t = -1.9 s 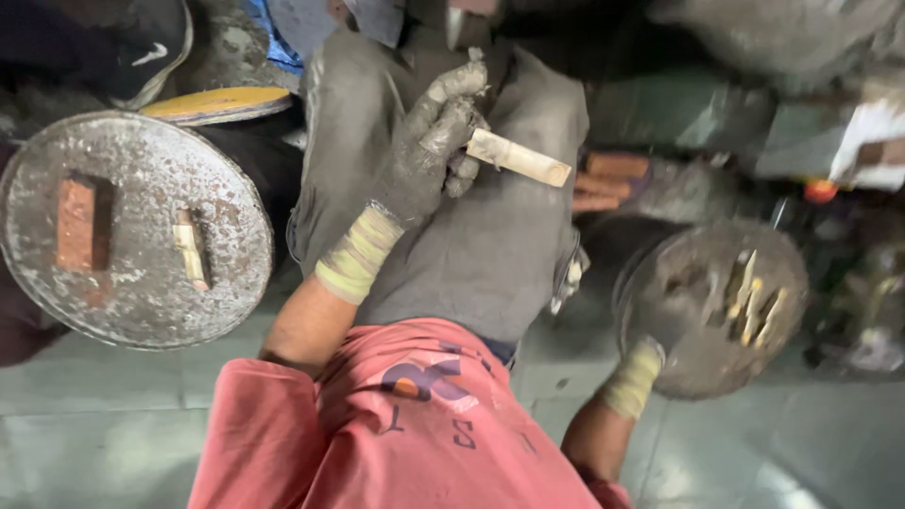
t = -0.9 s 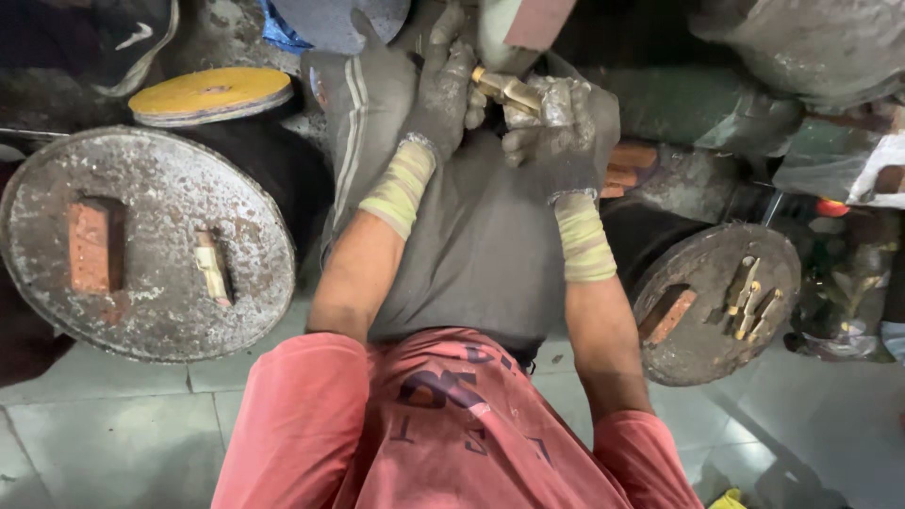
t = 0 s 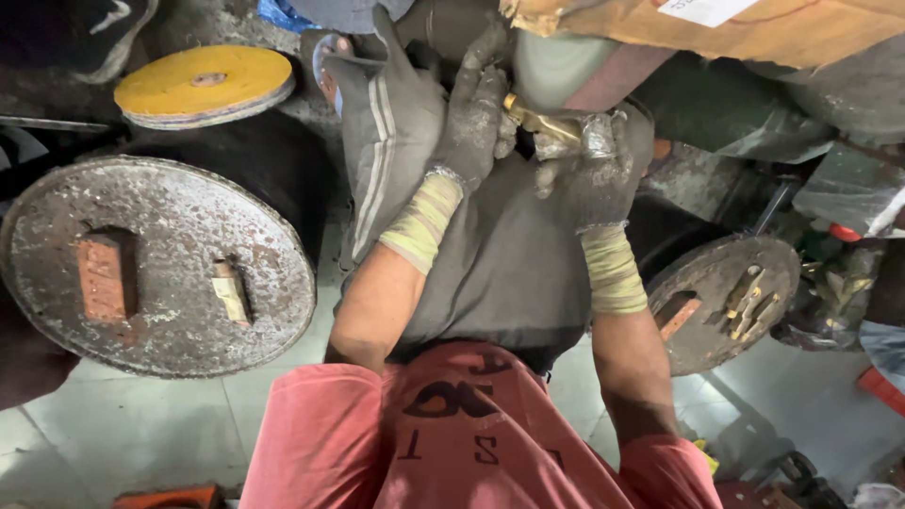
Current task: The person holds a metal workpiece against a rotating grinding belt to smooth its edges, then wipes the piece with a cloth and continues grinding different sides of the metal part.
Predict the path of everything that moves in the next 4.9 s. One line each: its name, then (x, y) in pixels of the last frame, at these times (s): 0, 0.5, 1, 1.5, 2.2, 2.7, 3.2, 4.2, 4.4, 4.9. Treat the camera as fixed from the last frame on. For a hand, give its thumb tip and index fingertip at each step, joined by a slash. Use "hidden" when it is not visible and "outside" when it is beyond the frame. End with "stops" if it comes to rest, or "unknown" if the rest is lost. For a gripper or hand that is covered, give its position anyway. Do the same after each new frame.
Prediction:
brass handle piece with yellow tip: (542, 123) (606, 244) (629, 329) (642, 348) (545, 153) (550, 151) (560, 145) (540, 137) (541, 131) (541, 111)
left hand: (497, 70)/(503, 46) (508, 185)/(521, 144) (543, 260)/(551, 216) (525, 292)/(535, 256) (488, 109)/(493, 119) (480, 102)/(486, 115) (483, 95)/(492, 110) (480, 60)/(493, 61) (487, 66)/(500, 71) (495, 56)/(510, 67)
right hand: (626, 131)/(571, 118) (606, 199)/(585, 180) (588, 263)/(547, 257) (583, 274)/(570, 241) (525, 115)/(524, 90) (514, 120)/(528, 97) (524, 118)/(540, 98) (601, 136)/(579, 130) (588, 141)/(571, 128) (608, 142)/(587, 120)

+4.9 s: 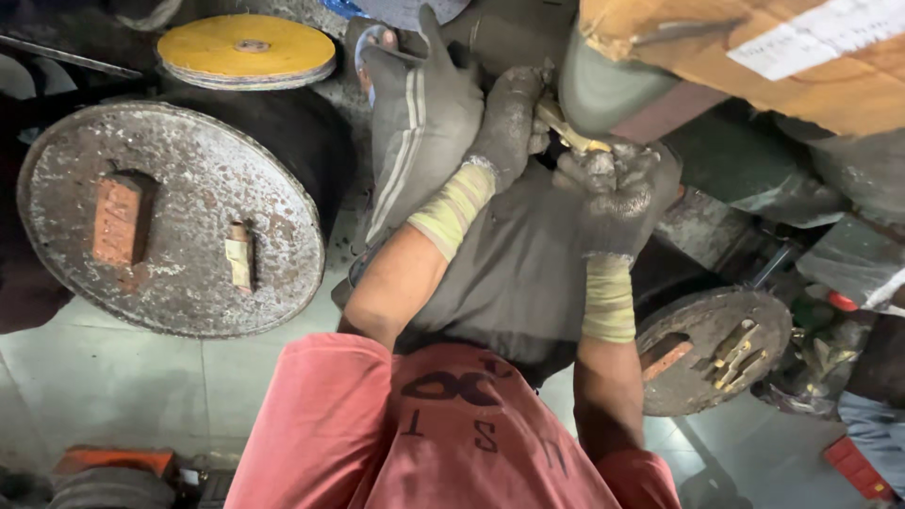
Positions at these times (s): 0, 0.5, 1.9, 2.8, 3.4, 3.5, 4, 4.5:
brass handle piece with yellow tip: (568, 130) (590, 231) (564, 148) (450, 201) (317, 287) stops
dirty purple cloth rag: hidden hidden hidden hidden hidden hidden (582, 293) (651, 303)
left hand: (531, 71)/(543, 84) (549, 141)/(567, 128) (508, 113)/(514, 116) (398, 193)/(407, 165) (228, 278)/(221, 258) (270, 270)/(277, 234) (571, 268)/(593, 227) (598, 265)/(609, 243)
right hand: (626, 170)/(609, 146) (599, 255)/(613, 227) (583, 126)/(582, 114) (650, 241)/(637, 224) (678, 309)/(672, 273) (645, 308)/(636, 270) (757, 340)/(746, 293) (710, 342)/(712, 297)

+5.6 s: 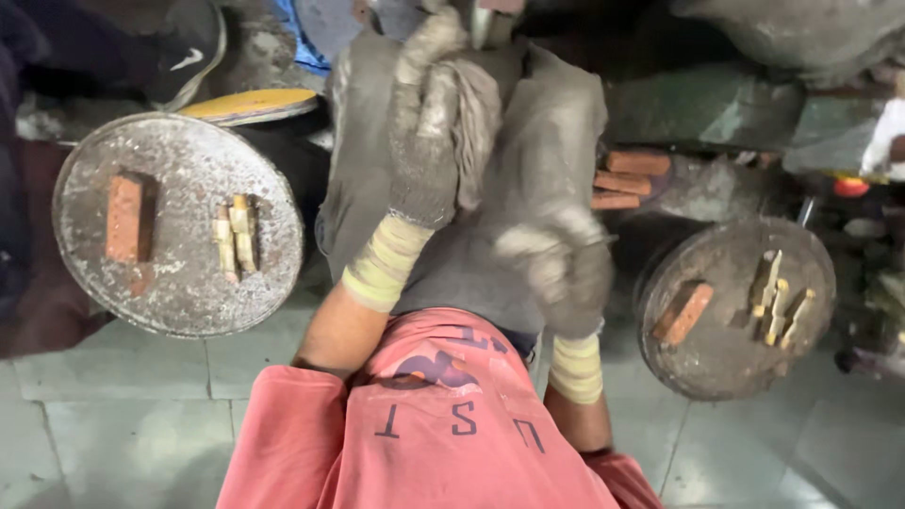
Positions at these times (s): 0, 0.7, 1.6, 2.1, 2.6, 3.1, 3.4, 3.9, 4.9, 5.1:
dirty purple cloth rag: (474, 124) (697, 181) (489, 187) (593, 162) (495, 170) (478, 117) (475, 137) (561, 164) (668, 170) (560, 147)
left hand: (498, 133)/(496, 89) (296, 97)/(285, 74) (485, 121)/(505, 95) (392, 115)/(371, 65) (445, 139)/(433, 88) (480, 169)/(471, 142) (464, 176)/(453, 122) (466, 136)/(508, 109) (406, 121)/(411, 98) (485, 170)/(499, 135)
right hand: (527, 247)/(523, 210) (696, 179)/(747, 155) (619, 177)/(629, 144) (648, 169)/(634, 134) (572, 182)/(601, 137) (502, 234)/(491, 209) (545, 190)/(572, 138) (606, 182)/(651, 142) (695, 171)/(720, 130) (603, 168)/(618, 122)

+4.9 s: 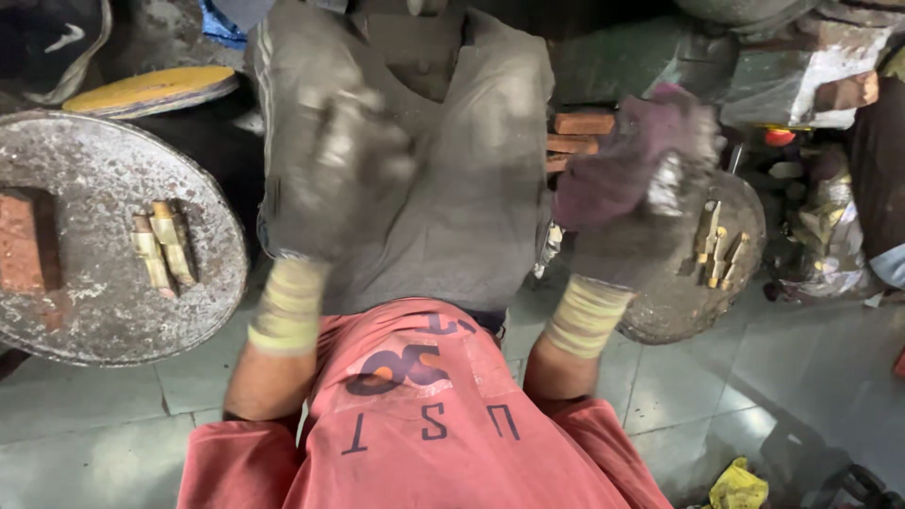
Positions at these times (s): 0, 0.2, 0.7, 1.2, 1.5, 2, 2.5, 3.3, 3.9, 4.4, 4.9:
dirty purple cloth rag: (622, 158) (514, 138) (466, 192) (481, 143) (421, 149) (438, 160) (423, 137) (359, 156) (428, 154) (371, 129) (315, 141)
left hand: (343, 110)/(347, 82) (435, 161)/(448, 122) (456, 147)/(454, 72) (381, 130)/(352, 68) (378, 147)/(373, 110) (374, 109)/(364, 75) (394, 126)/(399, 107) (329, 129)/(350, 94) (482, 151)/(473, 145) (403, 126)/(416, 114) (289, 116)/(286, 96)
right hand: (648, 161)/(672, 117) (558, 161)/(573, 109) (551, 190)/(564, 147) (507, 159)/(524, 127) (470, 161)/(492, 123) (482, 149)/(498, 117) (511, 141)/(550, 104) (470, 167)/(460, 114) (422, 253)/(412, 189) (474, 203)/(477, 134) (606, 205)/(617, 157)

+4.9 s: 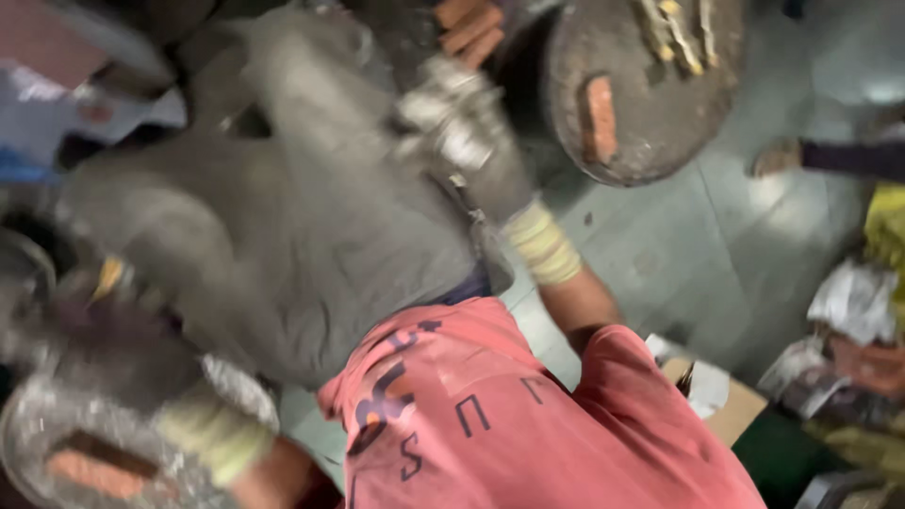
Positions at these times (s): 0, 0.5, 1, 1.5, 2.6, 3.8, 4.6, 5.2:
brass handle piece with yellow tip: (680, 35) (680, 35) (661, 65) (616, 135) (246, 323) (217, 282) (211, 136) (207, 112)
reddish polishing compound bar: (601, 119) (601, 119) (601, 119) (601, 119) (601, 119) hidden (223, 224) (182, 210)
dirty purple cloth rag: (162, 307) (137, 348) (148, 335) (159, 323) (242, 234) hidden hidden hidden
left hand: (132, 300)/(123, 280) (155, 344)/(103, 322) (109, 367)/(87, 361) (104, 377)/(112, 304) (203, 244)/(212, 205) (148, 260)/(150, 236) (190, 120)/(181, 104) (193, 115)/(191, 105)
right hand: (459, 140)/(443, 75) (671, 47)/(698, 39) (649, 89)/(671, 72) (617, 120)/(626, 110) (359, 243)/(332, 189) (348, 229)/(307, 189) (274, 134)/(254, 146) (291, 100)/(268, 107)

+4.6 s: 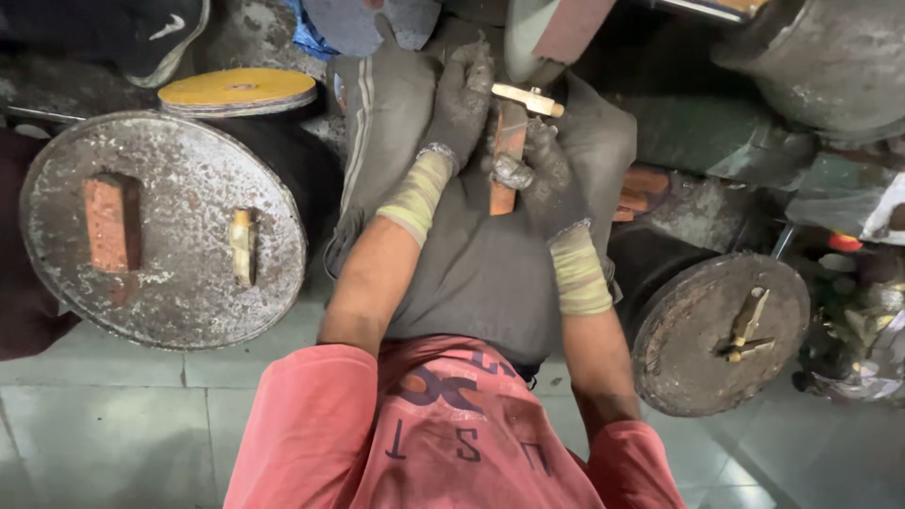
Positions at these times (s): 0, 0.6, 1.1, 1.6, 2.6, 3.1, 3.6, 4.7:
brass handle piece with yellow tip: (527, 99) (532, 87) (491, 100) (568, 230) (670, 194) (551, 222) (570, 153) (550, 99)
reddish polishing compound bar: (506, 160) (523, 134) (664, 442) stops
dirty purple cloth rag: hidden hidden hidden hidden (469, 183) (454, 167) (510, 113) hidden
left hand: (487, 62)/(487, 46) (484, 59)/(482, 51) (433, 60)/(446, 48) (514, 169)/(539, 165) (478, 183)/(488, 146) (477, 166)/(476, 124) (519, 129)/(533, 104) (513, 86)/(521, 83)
right hand: (545, 135)/(516, 124) (557, 125)/(533, 110) (637, 241)/(618, 217) (579, 295)/(579, 257) (660, 226)/(688, 201) (583, 249)/(571, 223) (577, 182)/(597, 152) (547, 100)/(565, 84)

